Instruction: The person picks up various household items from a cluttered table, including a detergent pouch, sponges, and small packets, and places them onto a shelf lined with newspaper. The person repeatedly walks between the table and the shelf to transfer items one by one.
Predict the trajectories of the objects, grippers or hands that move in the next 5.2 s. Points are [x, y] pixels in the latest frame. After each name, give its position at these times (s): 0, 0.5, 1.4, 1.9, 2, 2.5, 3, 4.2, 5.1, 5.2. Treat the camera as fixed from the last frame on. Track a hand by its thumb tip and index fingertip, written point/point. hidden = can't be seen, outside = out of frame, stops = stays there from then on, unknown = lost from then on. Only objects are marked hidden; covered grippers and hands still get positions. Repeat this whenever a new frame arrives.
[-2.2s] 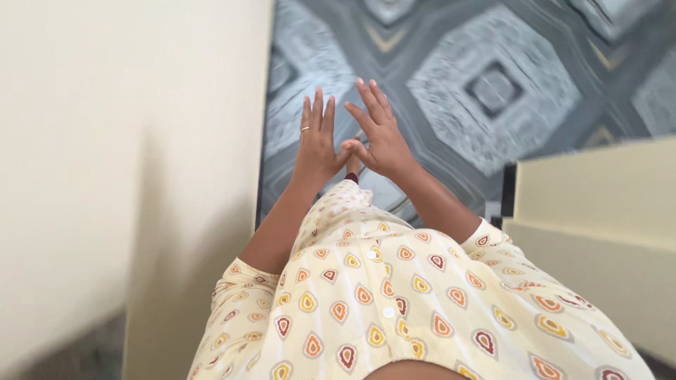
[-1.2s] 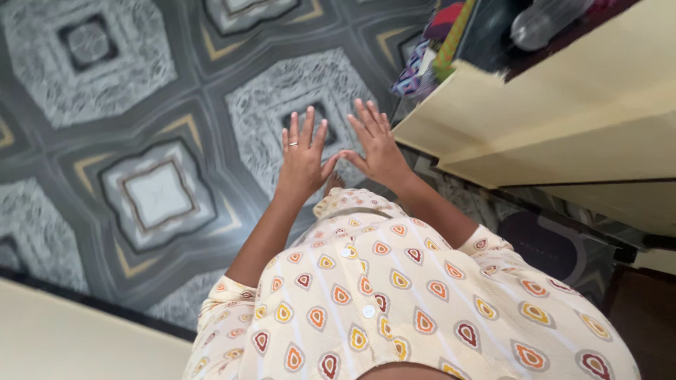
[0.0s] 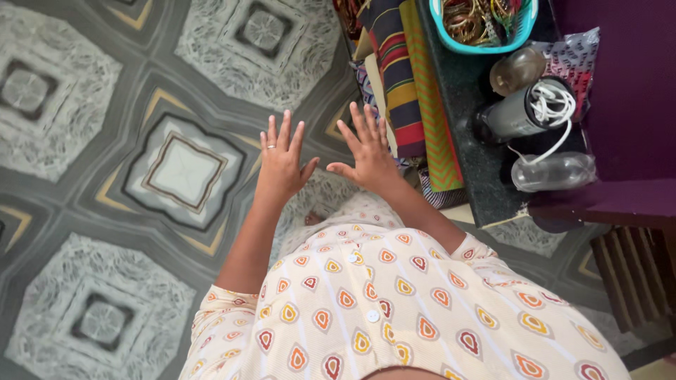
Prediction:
clear printed plastic bag with red contents: [570, 70] [570, 70] [570, 70] [570, 70] [570, 70] [570, 70] [570, 70] [570, 70] [547, 81] [543, 87]
left hand: [318, 160]/[302, 122] [312, 53]/[300, 4] outside outside outside outside [394, 3]/outside [503, 34]/[524, 32] [536, 47]/[539, 46] [532, 49]/[534, 48]
right hand: [329, 169]/[341, 122] [323, 53]/[339, 10] outside outside outside outside [405, 2]/[430, 10] [476, 56]/[502, 52] [568, 50]/[576, 33] [558, 56]/[554, 37]

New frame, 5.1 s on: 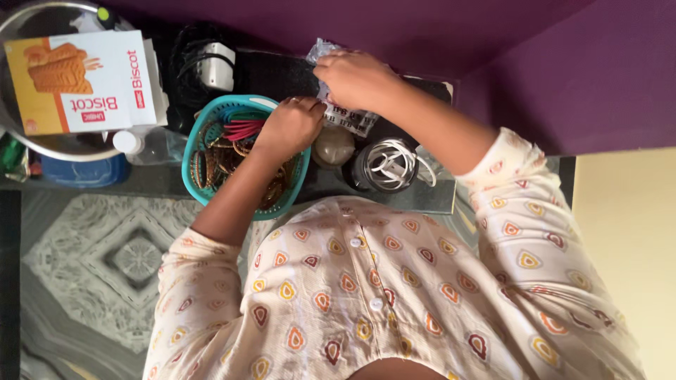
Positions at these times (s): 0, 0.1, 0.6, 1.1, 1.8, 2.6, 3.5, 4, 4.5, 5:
blue Rin detergent packet: hidden hidden [327, 89] [335, 92] [328, 95] [362, 192] [556, 289] [626, 226] [667, 134] outside
clear printed plastic bag with red contents: [348, 101] [348, 99] [351, 102] [372, 103] [366, 91] [381, 93] [381, 93] [381, 93] hidden hidden
left hand: [317, 120]/[316, 113] [314, 116]/[313, 111] [318, 105]/[309, 102] [344, 108]/[323, 81] [327, 96]/[331, 100] [360, 186]/[352, 190] [542, 295]/[547, 281] [633, 221]/[631, 216] [662, 129]/[663, 124] outside
right hand: [336, 92]/[319, 71] [332, 90]/[308, 82] [350, 93]/[347, 93] [380, 105]/[378, 103] [375, 116]/[368, 88] [369, 212]/[372, 199] [575, 313]/[572, 302] [655, 242]/[647, 233] outside outside

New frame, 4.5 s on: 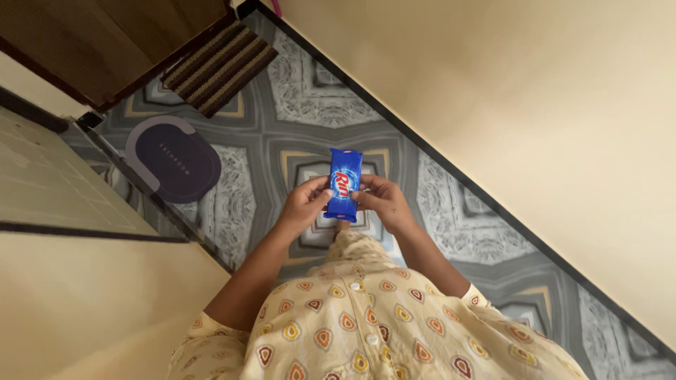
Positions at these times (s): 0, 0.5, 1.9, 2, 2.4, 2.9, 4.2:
blue Rin detergent packet: [343, 185] [327, 42] outside outside outside stops
left hand: [330, 193]/[332, 179] [321, 65]/[313, 41] outside outside outside outside outside
right hand: [356, 195]/[351, 180] [338, 35]/[332, 28] outside outside outside outside outside

